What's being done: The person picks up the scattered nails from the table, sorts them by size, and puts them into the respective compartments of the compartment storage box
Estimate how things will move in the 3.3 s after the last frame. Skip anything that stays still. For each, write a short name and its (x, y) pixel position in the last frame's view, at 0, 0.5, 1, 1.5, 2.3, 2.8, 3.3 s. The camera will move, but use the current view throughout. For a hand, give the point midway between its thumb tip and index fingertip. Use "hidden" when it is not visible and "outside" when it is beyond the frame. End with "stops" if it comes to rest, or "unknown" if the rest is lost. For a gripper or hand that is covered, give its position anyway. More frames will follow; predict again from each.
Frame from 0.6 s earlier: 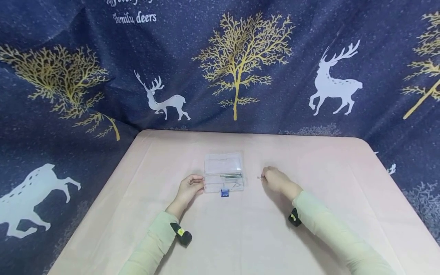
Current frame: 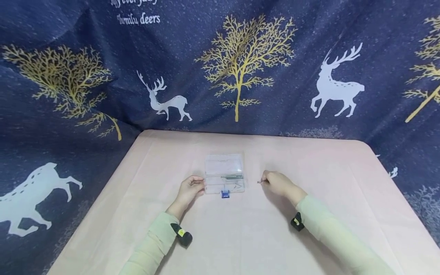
small metal nail: (260, 182) (261, 184) (256, 180) (250, 180) (245, 183) (239, 179) (233, 175)
right hand: (262, 183) (265, 185) (260, 182) (251, 183) (246, 187) (241, 184) (236, 177)

